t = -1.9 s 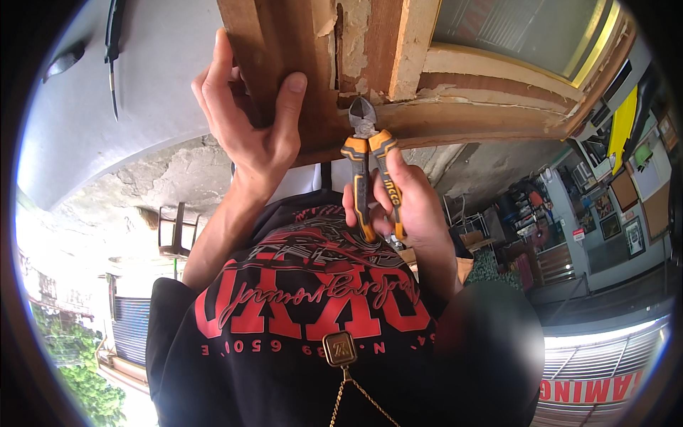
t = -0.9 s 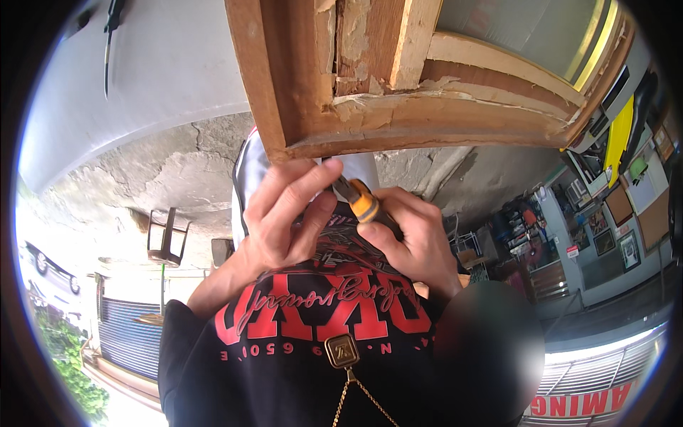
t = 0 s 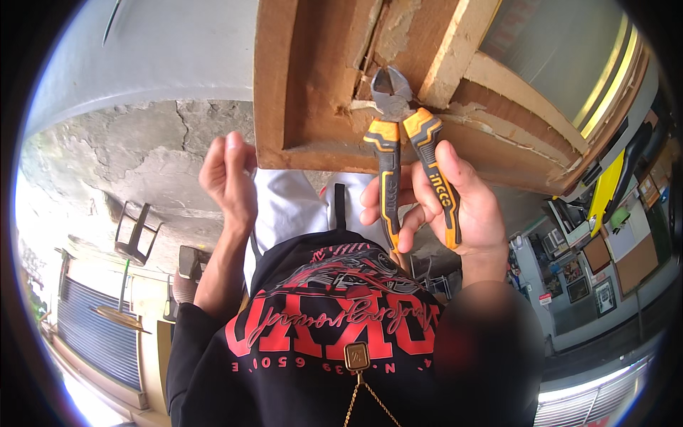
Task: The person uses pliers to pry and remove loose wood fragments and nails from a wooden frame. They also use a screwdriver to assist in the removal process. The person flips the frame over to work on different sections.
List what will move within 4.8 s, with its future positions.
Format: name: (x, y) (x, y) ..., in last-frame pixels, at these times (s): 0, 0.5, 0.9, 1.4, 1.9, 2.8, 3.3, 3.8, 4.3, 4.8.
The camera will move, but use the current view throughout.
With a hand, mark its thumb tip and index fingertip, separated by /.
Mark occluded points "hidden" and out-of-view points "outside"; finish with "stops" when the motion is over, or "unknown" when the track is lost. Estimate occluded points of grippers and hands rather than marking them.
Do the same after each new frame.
orange and black cutting pliers: (407, 149) (413, 165) (426, 159) (422, 176) (394, 179) (388, 189) (392, 186) (403, 183) (403, 173) (390, 160)
left hand: (229, 137)/(245, 156) (297, 81)/(266, 45) (294, 88)/(269, 52) (302, 89)/(273, 52) (307, 10)/outside (330, 13)/outside (325, 16)/outside (337, 23)/outside (337, 18)/outside (330, 10)/outside
right hand: (452, 135)/(445, 216) (455, 148)/(402, 181) (465, 150)/(406, 181) (465, 150)/(470, 240) (450, 164)/(434, 259) (441, 177)/(418, 266) (444, 172)/(434, 258) (452, 155)/(456, 247) (448, 142)/(426, 237) (387, 169)/(386, 206)

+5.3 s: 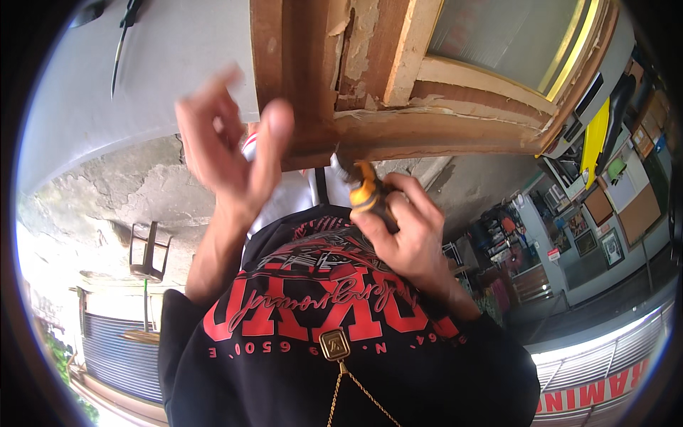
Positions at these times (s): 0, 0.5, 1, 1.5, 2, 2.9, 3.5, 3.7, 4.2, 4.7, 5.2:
orange and black cutting pliers: (365, 190) (419, 195) (366, 164) (354, 153) (323, 162) (316, 165) (309, 163) (299, 157) (301, 164) (304, 153) (295, 164)
left hand: (282, 103)/(236, 80) (371, 130)/(371, 134) (259, 137)/(264, 140) (270, 46)/(248, 19) (290, 28)/outside (288, 31)/outside (285, 33)/outside (281, 33)/outside (280, 35)/outside stops
right hand: (350, 217)/(382, 208) (418, 210)/(432, 206) (402, 144)/(398, 207) (391, 126)/(390, 198) (365, 147)/(348, 222) (357, 154)/(332, 222) (346, 156)/(327, 228) (336, 154)/(313, 221) (339, 154)/(320, 223) (351, 146)/(299, 211) (335, 155)/(305, 226)

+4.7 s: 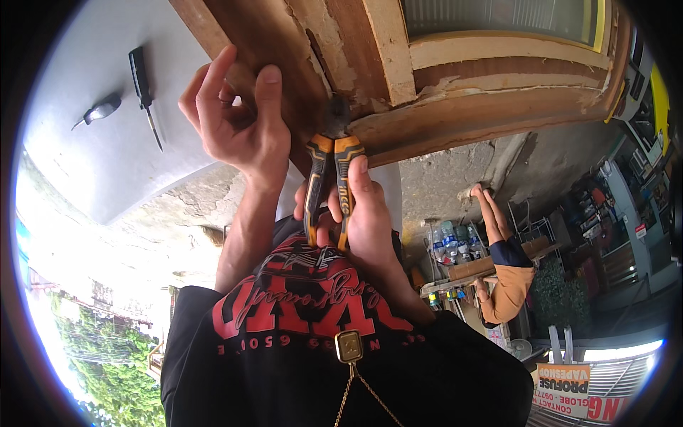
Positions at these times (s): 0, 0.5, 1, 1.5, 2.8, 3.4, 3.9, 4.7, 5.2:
orange and black cutting pliers: (334, 165) (330, 176) (333, 177) (334, 169) (358, 148) (383, 132) (374, 183) (488, 164) (497, 168)
left hand: (275, 69)/(231, 50) (276, 71)/(235, 53) (278, 81)/(242, 64) (273, 76)/(241, 61) (279, 66)/(246, 57) (289, 61)/(258, 48) (278, 137)/(269, 123) (398, 29)/(396, 28) (600, 106)/(617, 106)
right hand: (377, 152)/(340, 218) (372, 159)/(343, 233) (383, 159)/(347, 228) (378, 152)/(320, 208) (347, 168)/(360, 190) (370, 163)/(389, 177) (380, 210)/(400, 200) (482, 177)/(487, 179) (492, 172)/(489, 182)

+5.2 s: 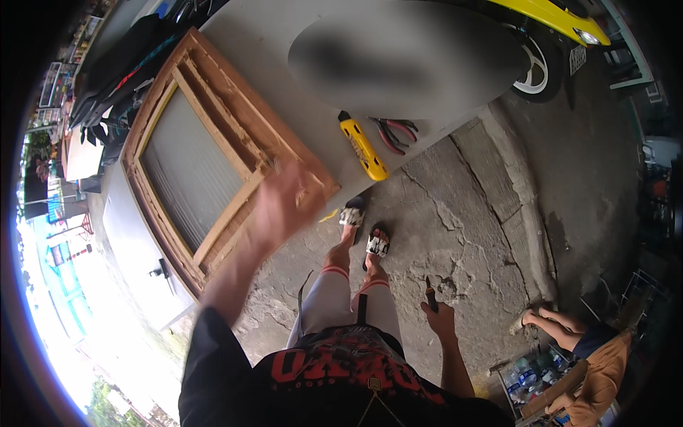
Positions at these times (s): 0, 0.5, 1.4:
orange and black cutting pliers: (431, 297) (420, 284) (419, 279)
left hand: (315, 189)/(317, 167) (293, 62)/(330, 36) (290, 61)/(330, 34)
right hand: (421, 305)/(431, 315) (409, 290)/(415, 306) (409, 286)/(414, 302)

